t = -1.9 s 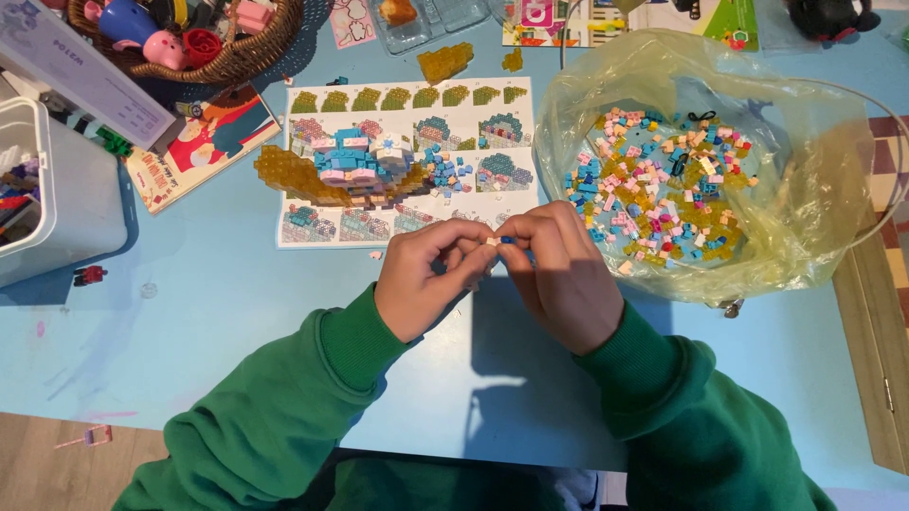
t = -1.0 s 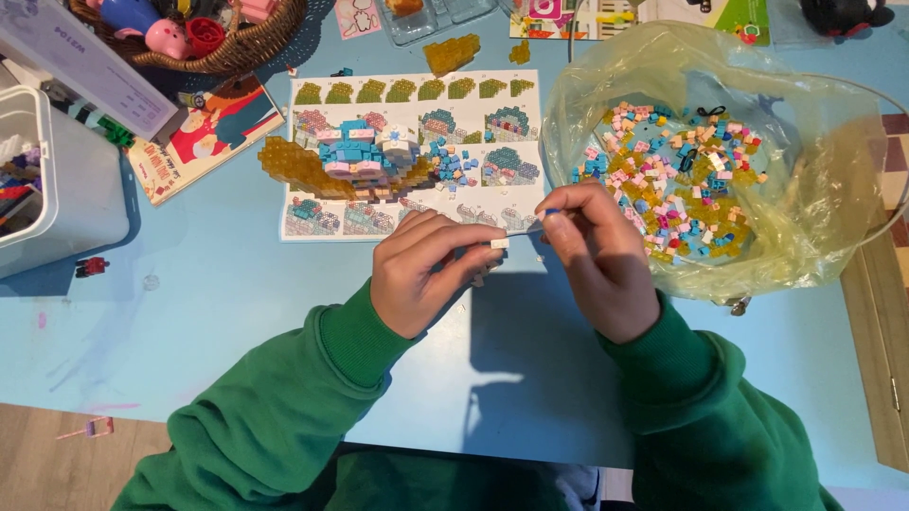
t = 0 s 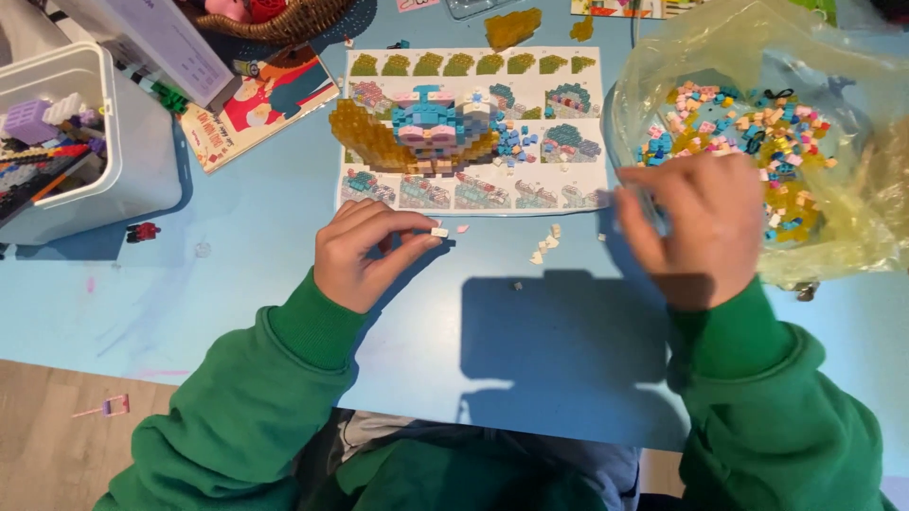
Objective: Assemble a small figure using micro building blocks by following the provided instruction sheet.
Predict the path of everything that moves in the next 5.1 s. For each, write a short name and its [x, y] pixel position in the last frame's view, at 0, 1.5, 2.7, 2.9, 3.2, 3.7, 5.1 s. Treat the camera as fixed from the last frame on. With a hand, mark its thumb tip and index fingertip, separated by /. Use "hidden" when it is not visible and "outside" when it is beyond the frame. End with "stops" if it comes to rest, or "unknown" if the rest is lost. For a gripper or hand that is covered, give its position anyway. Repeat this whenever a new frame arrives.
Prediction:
long white micro brick: [439, 231] [562, 176] [532, 249] [532, 249] [532, 249] [532, 249] [521, 252]
left hand: [434, 240]/[430, 227] [422, 169]/[351, 68] [384, 239]/[337, 154] [497, 284]/[506, 258] [508, 262]/[517, 244] [507, 263]/[506, 265] [513, 259]/[514, 246]
right hand: [619, 188]/[628, 176] [570, 177]/[580, 167] [656, 224]/[646, 216] [675, 219]/[663, 209] [660, 236]/[648, 218] [643, 244]/[643, 222] [614, 262]/[618, 249]

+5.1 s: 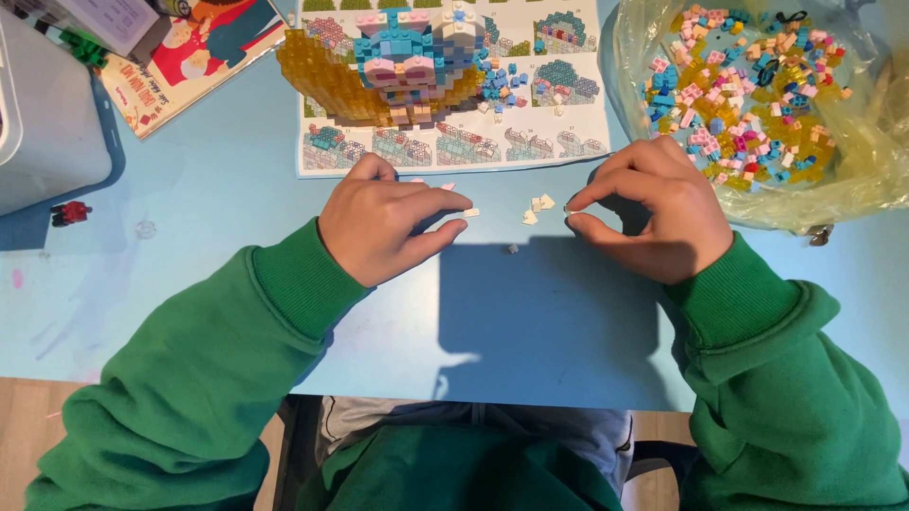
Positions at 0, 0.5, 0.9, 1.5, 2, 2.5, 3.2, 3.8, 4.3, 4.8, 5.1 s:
long white micro brick: [470, 213] [471, 213] [472, 217] [486, 231] [538, 196] [547, 226] [523, 224] outside outside stops
tiny pink micro brick: [418, 180] [418, 180] [418, 180] [418, 180] [418, 180] [416, 180] [413, 181] [420, 183] outside [386, 0] outside
left hand: [464, 222]/[465, 207] [466, 227]/[467, 206] [471, 220]/[469, 211] [484, 236]/[474, 225] [482, 238]/[472, 203] [517, 259]/[513, 223] [411, 181]/[417, 175] [416, 181]/[417, 173] [376, 3]/outside [387, 5]/[370, 2] [389, 7]/[373, 6]
right hand: [573, 219]/[575, 204] [575, 223]/[576, 216] [577, 221]/[574, 212] [505, 239]/[500, 231] [546, 200]/[555, 189] [552, 233]/[555, 218] [530, 232]/[533, 217] outside outside outside [417, 3]/outside

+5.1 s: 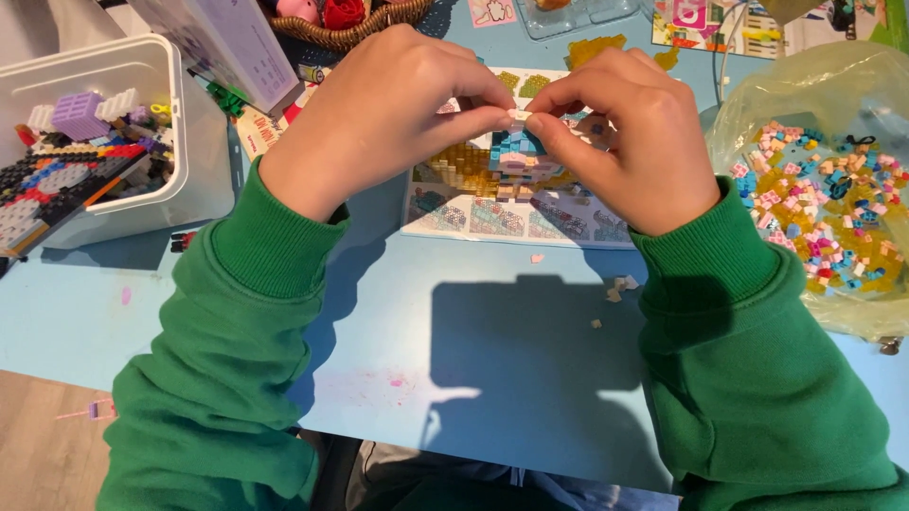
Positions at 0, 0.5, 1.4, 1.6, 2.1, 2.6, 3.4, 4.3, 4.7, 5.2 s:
left hand: [514, 123]/[496, 118] [516, 129]/[513, 121] [518, 127]/[511, 132] [516, 128]/[509, 132] [527, 126]/[534, 117] [485, 216]/[464, 88] [494, 196]/[482, 134] [530, 183]/[536, 121] [524, 165]/[529, 82] [518, 128]/[515, 127]
right hand: [533, 118]/[537, 110] [531, 118]/[539, 112] [530, 122]/[543, 118] [529, 124]/[541, 122] [545, 100]/[547, 116] [519, 129]/[531, 117] [529, 134]/[535, 123] [525, 110]/[531, 117] [551, 86]/[531, 93] [543, 126]/[546, 127]

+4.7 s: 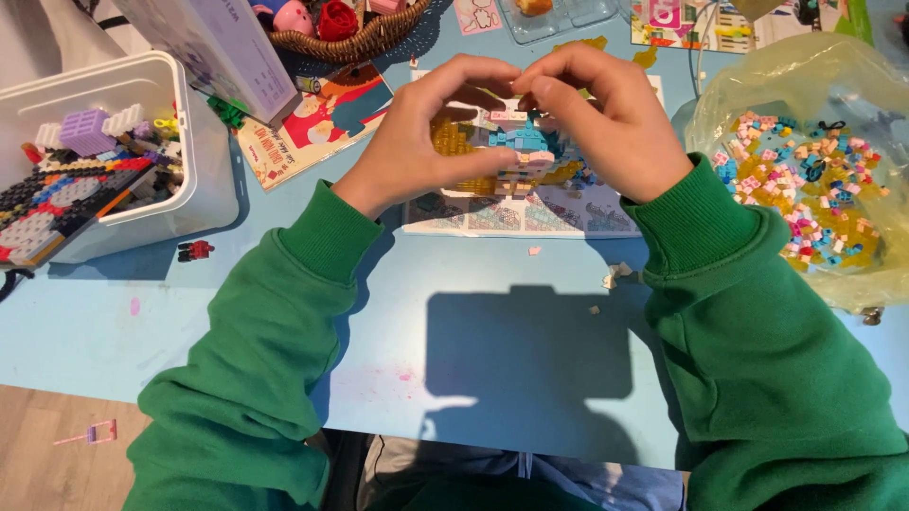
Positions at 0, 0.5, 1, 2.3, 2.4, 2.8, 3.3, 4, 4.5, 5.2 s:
micro-block figure on yellow crescent: [514, 148] [515, 151] [515, 151] [479, 142] [484, 140] [556, 129] [556, 129] [539, 134] [532, 135] [522, 138]
small white micro brick: hidden hidden hidden [779, 163] [783, 170] [771, 164] [593, 100] [566, 107] [562, 112] [550, 113]
left hand: [515, 156]/[517, 78] [508, 123]/[505, 121] [486, 112]/[494, 74] [400, 110]/[424, 108] [403, 109]/[427, 109] [434, 114]/[420, 48] [560, 151]/[568, 61] [547, 132]/[557, 105] stops
right hand: [537, 81]/[519, 90] [532, 119]/[534, 120] [622, 111]/[614, 58] [773, 169]/[782, 169] [788, 165]/[785, 169] [763, 171]/[766, 175] [591, 103]/[597, 96] [578, 110]/[576, 106] [583, 114]/[577, 103] [561, 113]/[576, 97]

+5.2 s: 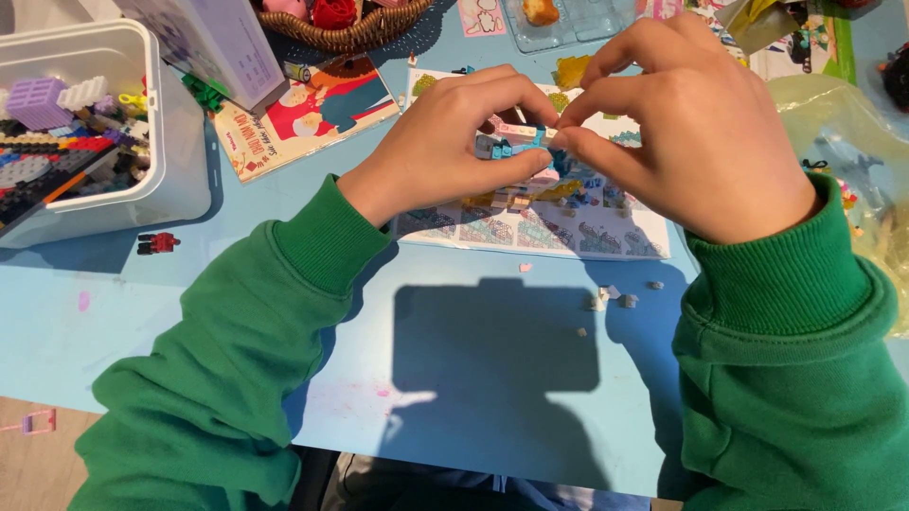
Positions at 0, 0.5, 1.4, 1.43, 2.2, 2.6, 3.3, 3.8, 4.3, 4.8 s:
micro-block figure on yellow crescent: [520, 159] [527, 165] [546, 171] [545, 169] [538, 171] [541, 173] [540, 171] [508, 172] stops
tiny pink micro brick: [525, 267] [525, 267] [531, 270] [533, 270] [584, 137] [581, 139] [580, 137] hidden hidden hidden
left hand: [541, 155]/[552, 131] [541, 156]/[535, 133] [558, 155]/[551, 140] [558, 155]/[551, 140] [550, 148]/[554, 142] [558, 144]/[555, 145] [560, 144]/[555, 145] [567, 163]/[580, 128] [628, 345]/[622, 345] [608, 325]/[596, 310]
right hand: [560, 134]/[577, 118] [572, 128]/[585, 125] [532, 275]/[534, 266] [537, 271]/[539, 262] [589, 137]/[593, 127] [594, 139]/[590, 142] [588, 141]/[600, 136] [675, 324]/[669, 306] [629, 330]/[625, 309] [609, 318]/[613, 303]

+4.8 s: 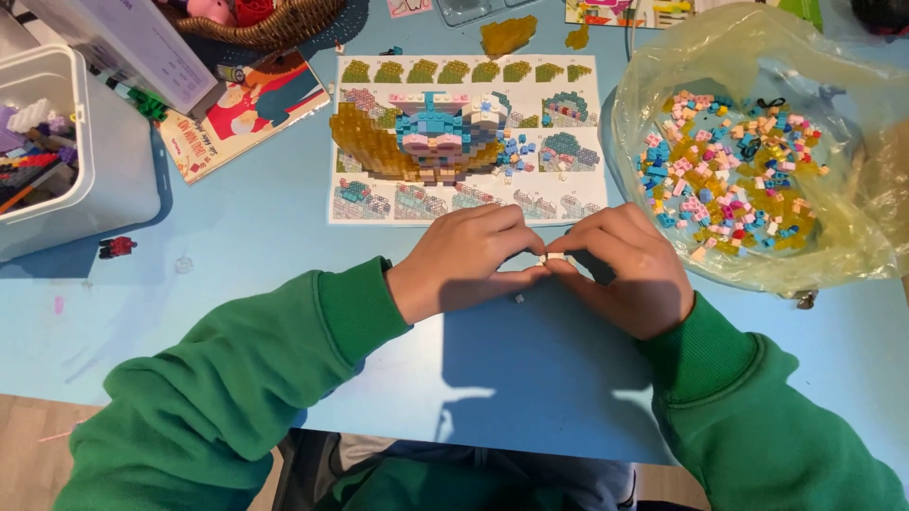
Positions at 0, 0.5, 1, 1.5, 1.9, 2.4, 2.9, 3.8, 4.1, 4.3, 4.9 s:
piece of golden pastry: hidden hidden outside outside [571, 140] hidden hidden outside stops
left hand: [544, 268]/[534, 255] [527, 248]/[527, 250] [528, 261]/[532, 252] [521, 256]/[521, 245] [518, 247]/[525, 231] [521, 239]/[522, 226] [517, 246]/[521, 232] [519, 264]/[527, 244] [521, 267]/[510, 261] [517, 264]/[505, 258] [510, 255]/[500, 237]
right hand: [553, 264]/[555, 249] [550, 248]/[549, 237] outside outside [556, 185]/[572, 101] unknown

